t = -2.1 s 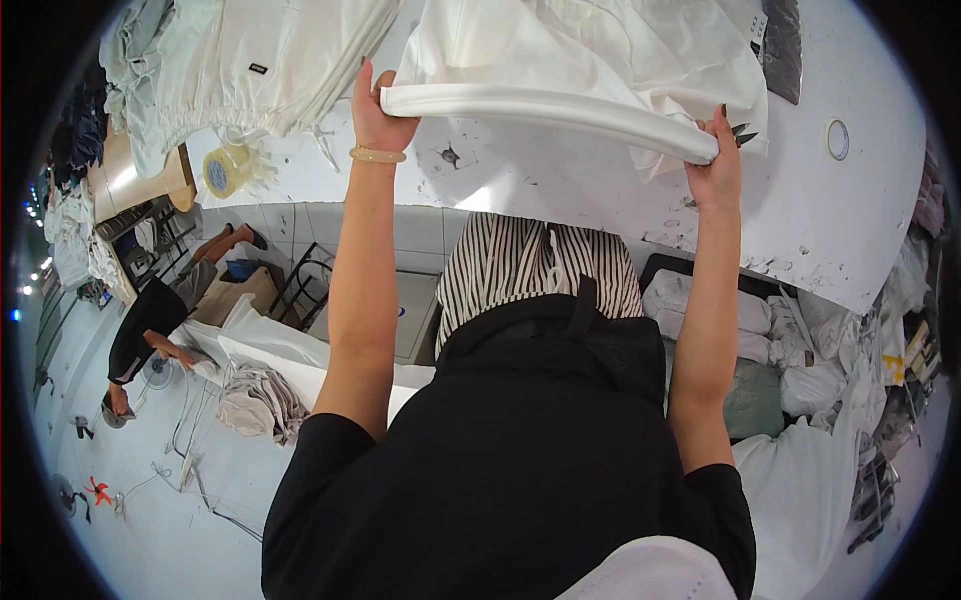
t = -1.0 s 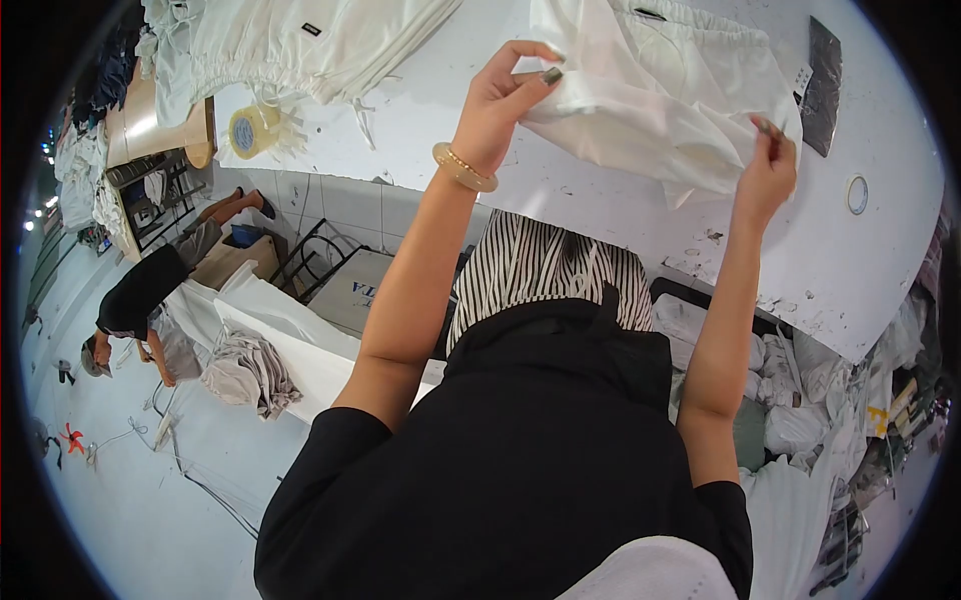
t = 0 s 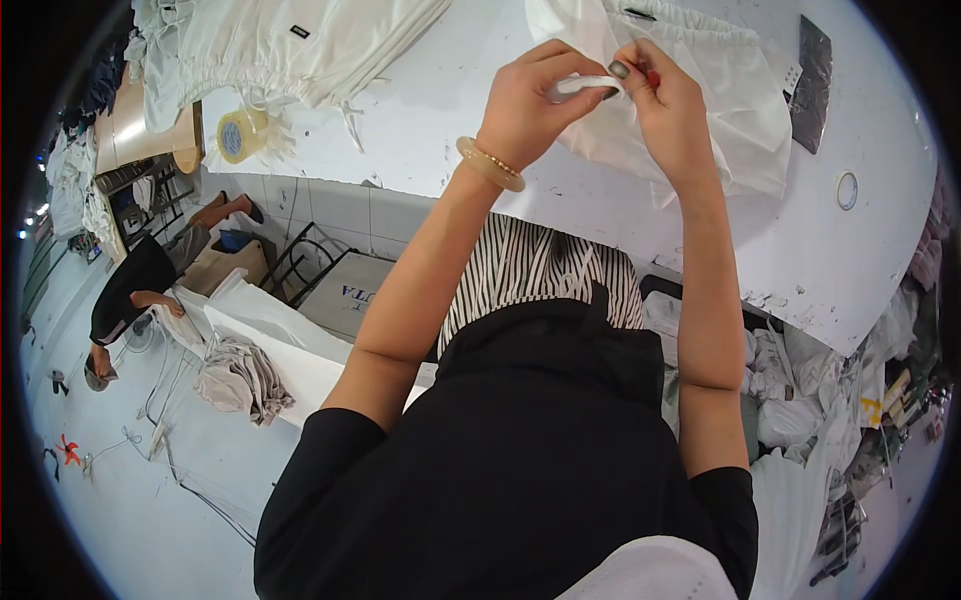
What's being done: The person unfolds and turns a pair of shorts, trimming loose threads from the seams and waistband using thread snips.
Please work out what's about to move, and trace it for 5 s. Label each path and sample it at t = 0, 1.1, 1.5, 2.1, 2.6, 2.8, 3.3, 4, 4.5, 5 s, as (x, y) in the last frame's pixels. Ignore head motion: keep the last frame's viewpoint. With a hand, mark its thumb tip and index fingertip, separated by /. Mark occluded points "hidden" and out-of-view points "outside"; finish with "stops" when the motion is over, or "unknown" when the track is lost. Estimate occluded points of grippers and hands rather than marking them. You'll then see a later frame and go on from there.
white shorts: (668, 102) (649, 108) (648, 108) (647, 111) (647, 110) (644, 104) (652, 103) (649, 114) (646, 113) (643, 106)
red-handled thread snips: (646, 72) (660, 95) (660, 93) (666, 75) (647, 92) (670, 58) (662, 51) (654, 82) (665, 59) (639, 62)
left hand: (598, 95)/(599, 76) (593, 88)/(601, 72) (593, 91)/(602, 75) (599, 97)/(594, 51) (596, 86)/(582, 38) (589, 82)/(580, 39) (586, 82)/(591, 72) (587, 88)/(594, 77) (586, 107)/(581, 43) (578, 99)/(562, 23)
right hand: (624, 63)/(620, 65) (648, 92)/(658, 90) (642, 89)/(658, 87) (625, 89)/(630, 76) (621, 79)/(618, 60) (635, 72)/(631, 54) (655, 64)/(653, 55) (643, 88)/(647, 77) (638, 68)/(623, 67) (605, 61)/(601, 49)

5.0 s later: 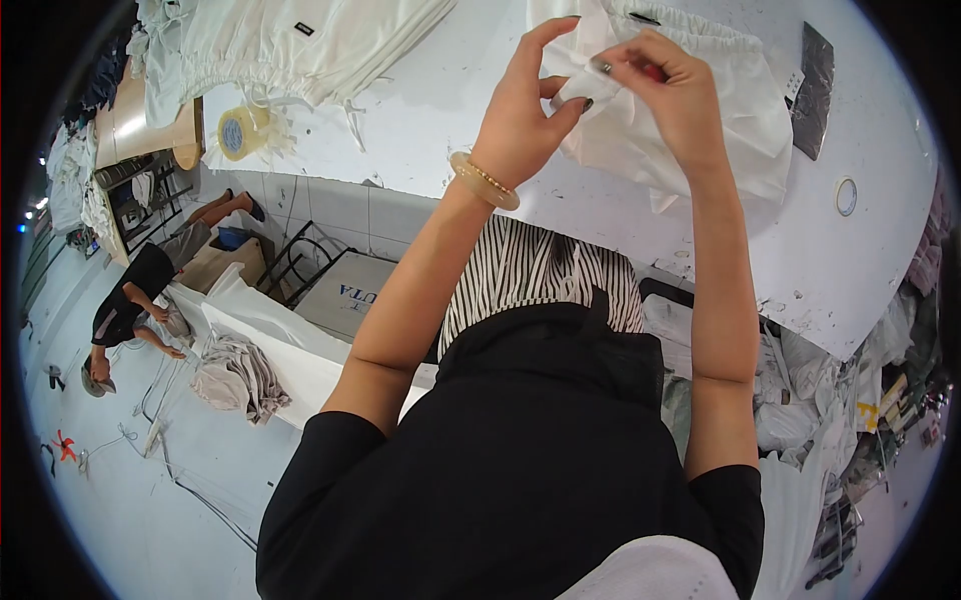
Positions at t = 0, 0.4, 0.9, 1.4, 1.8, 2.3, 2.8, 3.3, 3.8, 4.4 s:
white shorts: (649, 111) (646, 108) (641, 110) (679, 111) (639, 109) (647, 108) (658, 117) (662, 118) (692, 113) (685, 101)
red-handled thread snips: (646, 67) (658, 44) (644, 35) (588, 87) (623, 58) (769, 196) (690, 166) (729, 154) (762, 166) (767, 147)
left hand: (585, 103)/(571, 27) (590, 58)/(550, 8) (523, 91)/(538, 37) (533, 65)/(542, 57) (525, 63)/(526, 57) (484, 70)/(483, 62) (485, 75)/(481, 65) (671, 155)/(667, 155) (694, 126)/(693, 128) (686, 115)/(686, 124)
right hand: (612, 66)/(608, 54) (622, 47)/(618, 39) (612, 46)/(608, 43) (576, 82)/(564, 59) (594, 63)/(594, 51) (754, 187)/(746, 185) (662, 182)/(662, 173) (704, 154)/(696, 149) (731, 159)/(737, 147) (750, 150)/(738, 151)

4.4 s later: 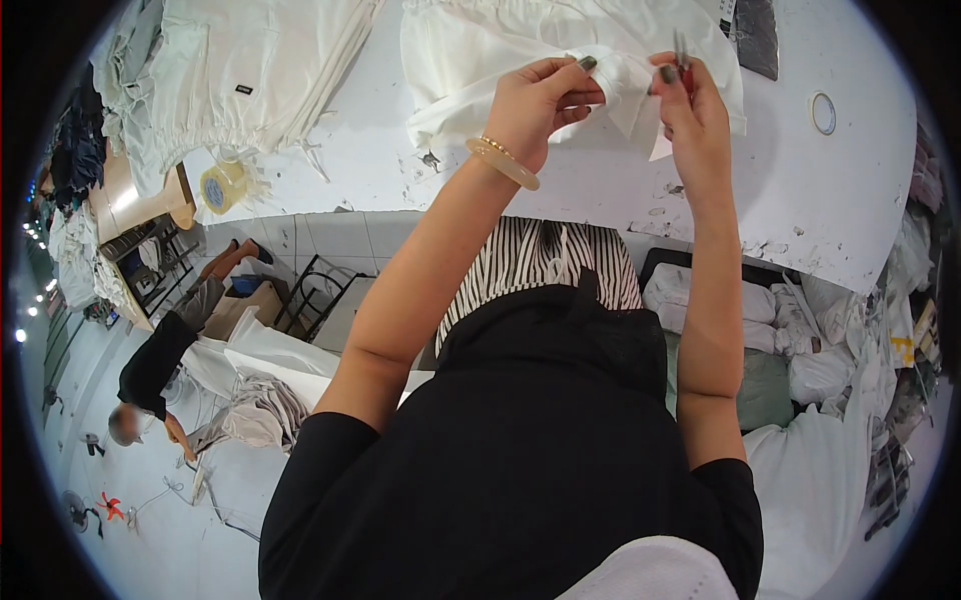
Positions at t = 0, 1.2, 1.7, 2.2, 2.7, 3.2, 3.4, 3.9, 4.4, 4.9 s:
white shorts: (578, 48) (576, 46) (575, 48) (569, 49) (568, 47) (573, 47) (572, 46) (579, 52) (580, 54) (559, 64)
red-handled thread snips: (683, 66) (641, 101) (631, 102) (625, 98) (658, 106) (641, 101) (641, 100) (641, 62) (675, 51) (650, 45)
left hand: (582, 61)/(590, 71) (582, 63)/(590, 72) (577, 66)/(587, 74) (567, 65)/(583, 73) (565, 61)/(581, 70) (574, 61)/(588, 68) (576, 61)/(588, 67) (575, 57)/(583, 60) (575, 77)/(578, 62) (595, 85)/(586, 63)
right hand: (662, 74)/(655, 80) (631, 103)/(645, 98) (621, 95)/(628, 84) (618, 87)/(623, 79) (649, 103)/(652, 103) (628, 103)/(643, 96) (627, 101)/(641, 97) (617, 69)/(614, 68) (644, 51)/(645, 42) (625, 62)/(614, 50)

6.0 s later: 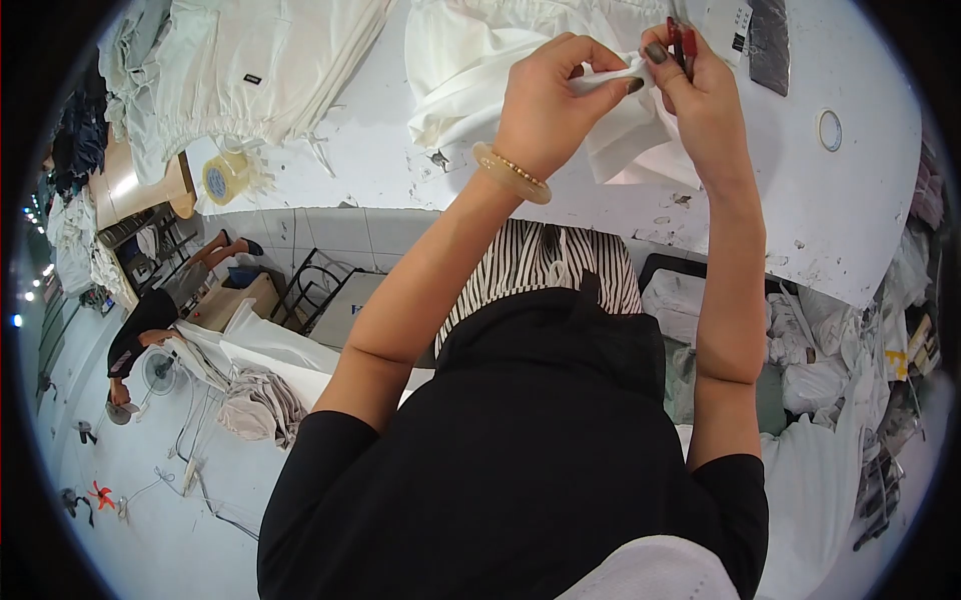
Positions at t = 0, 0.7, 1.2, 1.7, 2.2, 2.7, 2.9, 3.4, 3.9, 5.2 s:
white shorts: (578, 72) (577, 68) (559, 83) (560, 89) (563, 77) (586, 97) (595, 104) (599, 103) (602, 103) (599, 112)
red-handled thread snips: (679, 45) (656, 85) (716, 127) (678, 140) (660, 134) (684, 124) (696, 116) (737, 143) (712, 140) (699, 168)
left hand: (624, 84)/(611, 71) (617, 77)/(602, 70) (634, 187)/(639, 151) (433, 93)/(432, 77) (589, 134)/(593, 126) (618, 149)/(634, 117) (627, 151)/(649, 109) (630, 128)/(635, 69) (633, 132)/(632, 76) (636, 146)/(636, 97)
right hand: (653, 49)/(644, 44) (651, 96)/(663, 74) (695, 116)/(695, 136) (653, 135)/(648, 142) (638, 137)/(629, 146) (655, 131)/(641, 128) (667, 121)/(652, 118) (693, 121)/(693, 110) (675, 122)/(679, 113) (685, 163)/(702, 156)

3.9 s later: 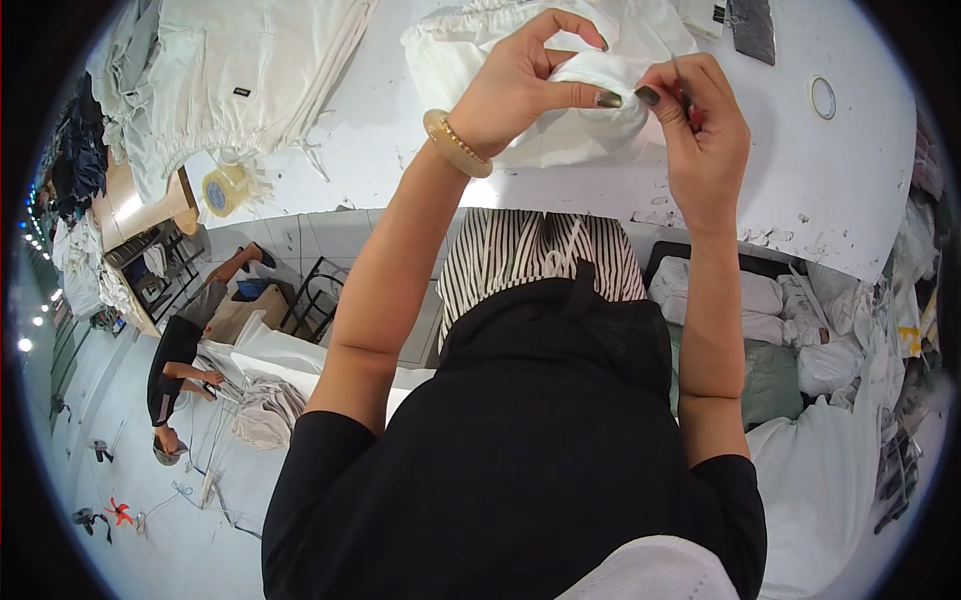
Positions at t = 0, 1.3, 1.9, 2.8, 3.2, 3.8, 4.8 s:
red-handled thread snips: (688, 99) (679, 131) (684, 118) (690, 80) (666, 58) (676, 69) (668, 90)
left hand: (606, 101)/(599, 45) (610, 114)/(605, 65) (623, 104)/(617, 57) (602, 79)/(602, 67) (602, 80)/(591, 67) (611, 82)/(612, 65) (612, 80)/(615, 66)
right hand: (647, 85)/(650, 76) (663, 126)/(681, 118) (670, 113)/(686, 111) (659, 83)/(659, 75) (637, 66)/(638, 53) (670, 76)/(664, 70) (651, 88)/(658, 74)

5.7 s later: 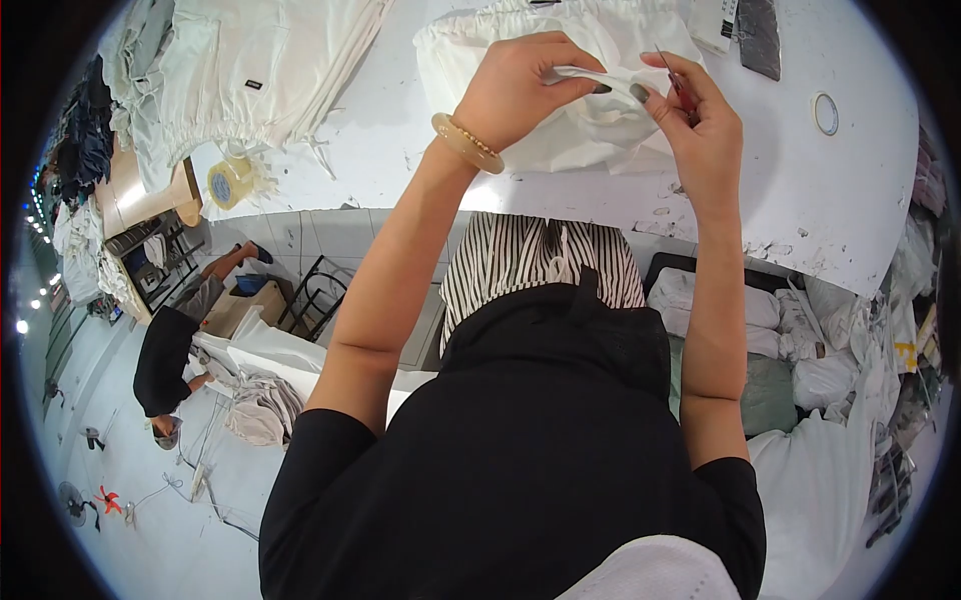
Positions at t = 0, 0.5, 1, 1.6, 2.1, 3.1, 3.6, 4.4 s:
white shorts: (578, 82) (577, 81) (570, 79) (570, 75) (572, 73) (567, 78) (563, 76) (565, 67)
red-handled thread snips: (680, 87) (678, 75) (645, 89) (667, 81) (655, 91) (634, 76) (645, 55) (641, 69)
left hand: (586, 88)/(596, 68) (598, 102)/(595, 64) (604, 102)/(601, 66) (598, 82)/(600, 66) (600, 82)/(604, 67) (577, 99)/(590, 53) (583, 97)/(592, 67) (582, 76)/(576, 51)
right hand: (647, 93)/(648, 73) (643, 77)/(643, 67) (632, 95)/(630, 76) (657, 90)/(665, 82) (639, 94)/(657, 85) (615, 82)/(618, 71) (624, 60)/(605, 67) (601, 63)/(610, 46)

